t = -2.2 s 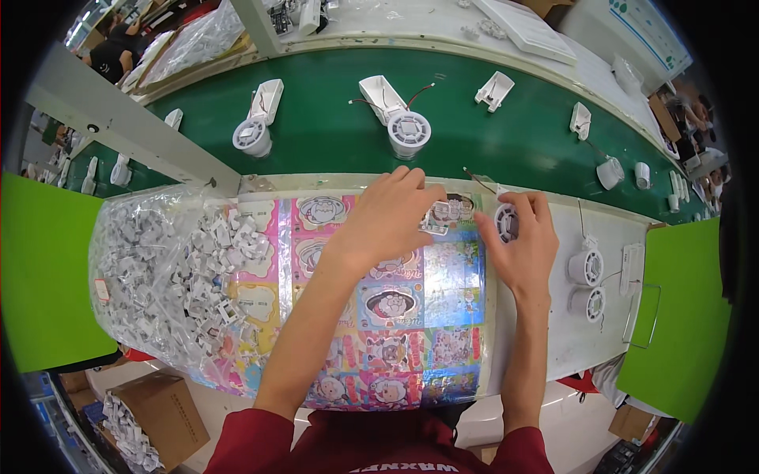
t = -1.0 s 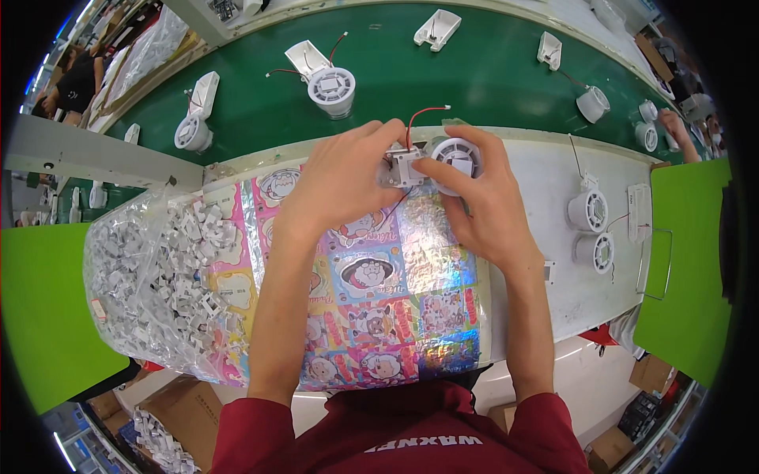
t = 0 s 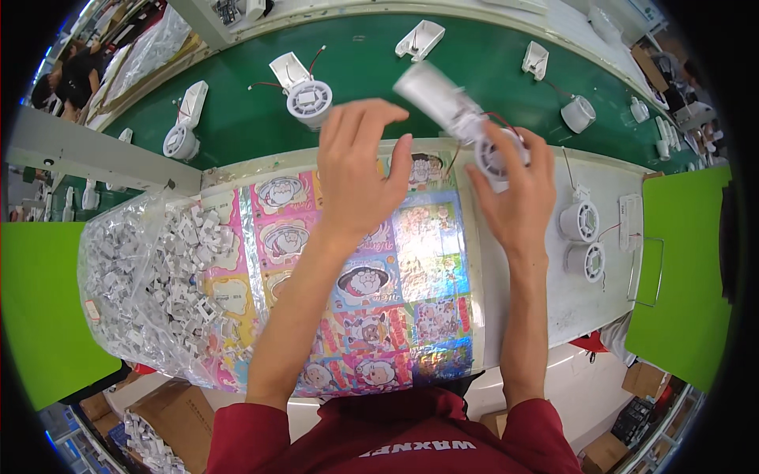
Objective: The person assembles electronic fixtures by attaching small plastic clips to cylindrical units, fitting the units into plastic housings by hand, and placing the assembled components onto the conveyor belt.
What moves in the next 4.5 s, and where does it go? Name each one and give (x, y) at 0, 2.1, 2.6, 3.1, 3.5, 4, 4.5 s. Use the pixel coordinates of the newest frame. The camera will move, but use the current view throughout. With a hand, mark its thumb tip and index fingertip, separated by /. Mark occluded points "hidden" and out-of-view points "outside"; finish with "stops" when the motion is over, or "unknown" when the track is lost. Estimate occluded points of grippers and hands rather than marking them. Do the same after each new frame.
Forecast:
white cylindrical unit with wires: (500, 154) (423, 84) stops
white plastic housing: (434, 95) (417, 51) stops
white plastic housing: (420, 40) (420, 40) (420, 40) (420, 40) (420, 40) (337, 45) (446, 2)

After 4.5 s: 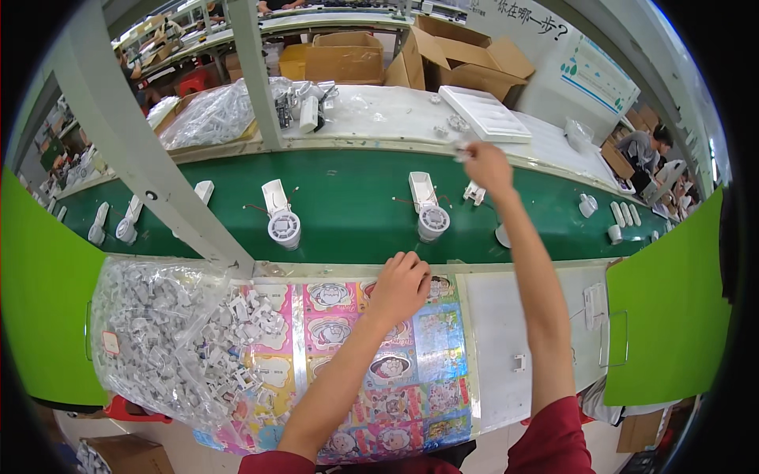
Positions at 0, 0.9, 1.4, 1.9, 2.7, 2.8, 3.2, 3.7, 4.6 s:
white plastic housing: (463, 152) (469, 175) (466, 309) (460, 348) stops
white plastic housing: (474, 192) (472, 169) (468, 280) (460, 318) stops
white cylindrical unit with wires: (550, 313) (550, 313) (550, 313) (550, 313) (550, 313) (550, 313) (550, 313) (544, 303) (507, 411)
small white plastic clip: hidden hidden hidden hidden (423, 358) (485, 371) (511, 373) (532, 375) (546, 377)
left hand: (427, 275)/(425, 272) (437, 277)/(434, 273) (433, 277)/(434, 267) (435, 273)/(434, 265) (423, 271)/(424, 268) (417, 272)/(418, 267) (441, 273)/(444, 267) (531, 319)/(549, 289) (491, 423)/(517, 391)
right hand: (470, 156)/(468, 150) (479, 168)/(485, 165) (482, 307)/(489, 294) (326, 323)/(313, 303) (399, 347)/(386, 329) (469, 359)/(459, 343) (535, 376)/(537, 365) (525, 378)/(543, 362) unknown

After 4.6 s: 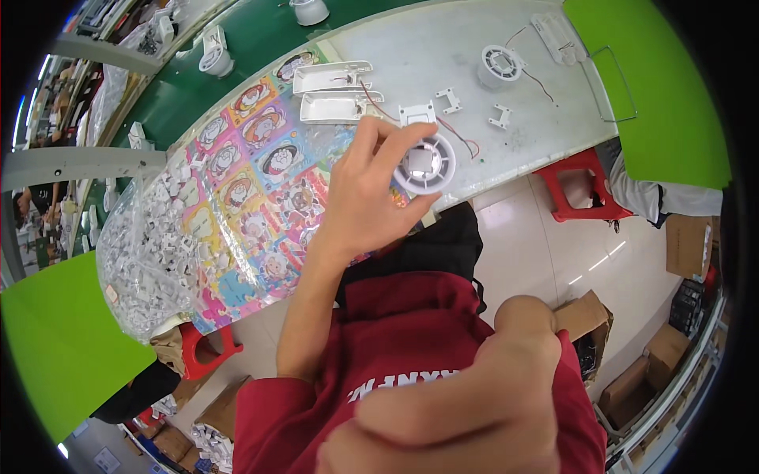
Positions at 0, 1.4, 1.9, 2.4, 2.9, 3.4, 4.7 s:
white plastic housing: (338, 107) (342, 159) (338, 163) (312, 147) outside (154, 27) (154, 27)
white cylindrical unit with wires: (423, 164) (396, 136) (367, 140) (349, 131) outside (210, 15) (210, 15)
white cylindrical unit with wires: (310, 9) (310, 9) (310, 9) (310, 9) (310, 9) (262, 34) (315, 209)
left hand: (428, 194)/(429, 131) (354, 179)/(347, 134) (365, 180)/(357, 134) (362, 162)/(359, 129) (270, 88)/(254, 56) (290, 48)/(269, 18) (348, 225)/(311, 175)
right hand: outside (416, 169)/(385, 144) (407, 161)/(371, 150) (401, 148)/(358, 142) (395, 60)/(372, 24) (358, 31)/(363, 1) (451, 121)/(449, 95)

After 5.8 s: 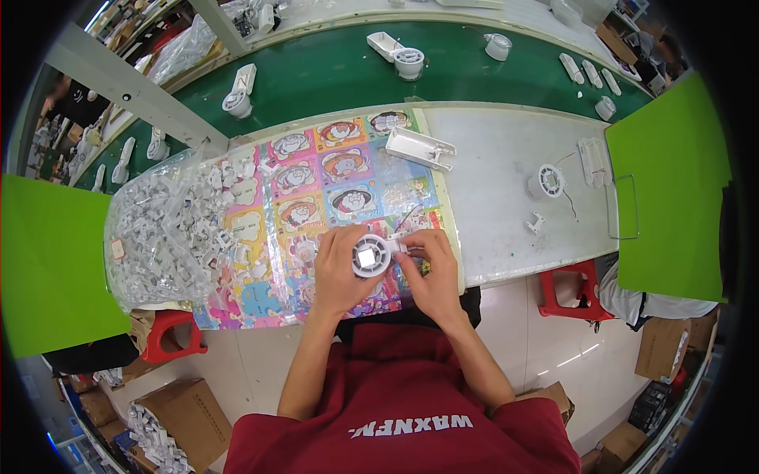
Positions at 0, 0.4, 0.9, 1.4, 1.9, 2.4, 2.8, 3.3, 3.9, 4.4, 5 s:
white plastic housing: (420, 148) (420, 148) (420, 148) (420, 148) (434, 175) (414, 210) (421, 208) (418, 210) (414, 45) (338, 28) (338, 28)
white cylindrical unit with wires: (370, 255) (368, 266) (373, 286) (465, 243) (503, 215) (478, 222) (487, 226) (475, 217) (436, 72) (352, 42) (352, 42)
small white plastic clip: (398, 246) (395, 255) (397, 275) (466, 236) (480, 189) (431, 208) (438, 212) hidden hidden hidden hidden
left hand: (382, 261)/(365, 225) (384, 276)/(369, 242) (383, 276)/(383, 269) (443, 224)/(445, 195) (419, 192)/(438, 152) (411, 229)/(423, 185) (424, 226)/(433, 191) (425, 219)/(429, 203) (401, 148)/(399, 147) stops
right hand: (398, 257)/(403, 240) (395, 268)/(397, 238) (395, 288)/(391, 264) (437, 254)/(464, 224) (476, 225)/(499, 185) (467, 227)/(441, 205) (482, 230)/(446, 210) (468, 234)/(441, 216) (443, 107)/(460, 78) (416, 105)/(425, 73) (416, 105)/(421, 87)

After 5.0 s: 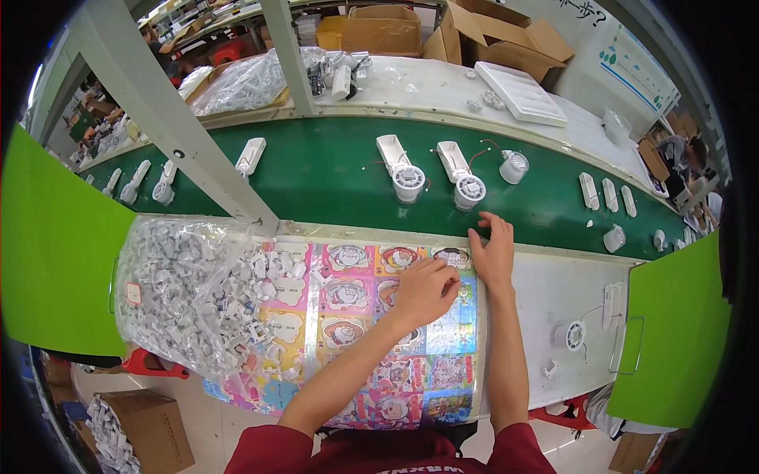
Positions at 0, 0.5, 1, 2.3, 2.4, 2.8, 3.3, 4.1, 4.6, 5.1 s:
white cylindrical unit with wires: (514, 167) (514, 167) (504, 165) (434, 275) (422, 263) (409, 252) (418, 265) (408, 285) (428, 270) (434, 284)
white plastic housing: (610, 194) (610, 194) (610, 194) (610, 194) (610, 194) (610, 194) (610, 194) (610, 194) (610, 194) (580, 175)
small white plastic clip: (550, 370) (550, 370) hidden (527, 336) (497, 305) (441, 255) (452, 264) (440, 268) (456, 250) (463, 259)
left hand: (456, 283)/(452, 282) (457, 283)/(453, 282) (458, 284)/(454, 282) (446, 297)/(463, 267) (430, 287)/(449, 253) (425, 266)/(422, 233) (432, 263)/(426, 249) (426, 262)/(427, 264) (444, 290)/(444, 248) (448, 297)/(448, 256)
right hand: (473, 232)/(482, 214) (473, 233)/(481, 218) (499, 167)/(514, 146) (511, 342)/(528, 321) (489, 312)/(506, 287) (440, 266)/(442, 239) (443, 273)/(448, 250) (433, 277)/(434, 256) (458, 250)/(460, 239) (570, 173)/(573, 175)

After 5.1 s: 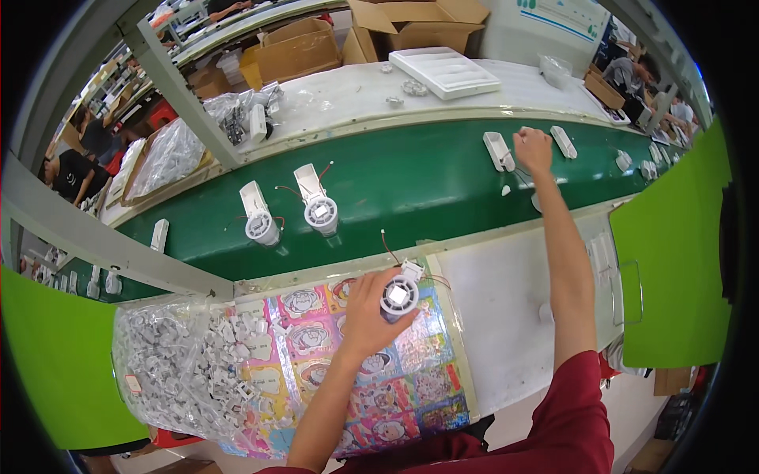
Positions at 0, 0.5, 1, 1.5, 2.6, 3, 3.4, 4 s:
white cylindrical unit with wires: (398, 297) (392, 293) (347, 282) (446, 379) (484, 395) (479, 398) (472, 397) (470, 402)
white plastic housing: (498, 150) (480, 150) (418, 275) hidden (441, 390) (441, 391) (431, 387) (425, 390)
white plastic housing: (525, 134) (494, 144) (422, 232) (413, 293) stops
small white plastic clip: (412, 271) (405, 270) (352, 250) (447, 312) (450, 376) hidden hidden hidden
left hand: (412, 310)/(398, 271) (409, 309)/(394, 272) (379, 285)/(347, 258) (444, 347)/(437, 329) (420, 387)/(430, 351) (435, 384)/(436, 354) (430, 379)/(428, 363) (423, 386)/(424, 367)
right hand: (514, 135)/(519, 135) (487, 146)/(495, 149) (444, 260)/(447, 258) (440, 374)/(451, 329) (468, 386)/(456, 375) (473, 382)/(455, 375) (461, 388)/(445, 382) (460, 393)/(441, 391)

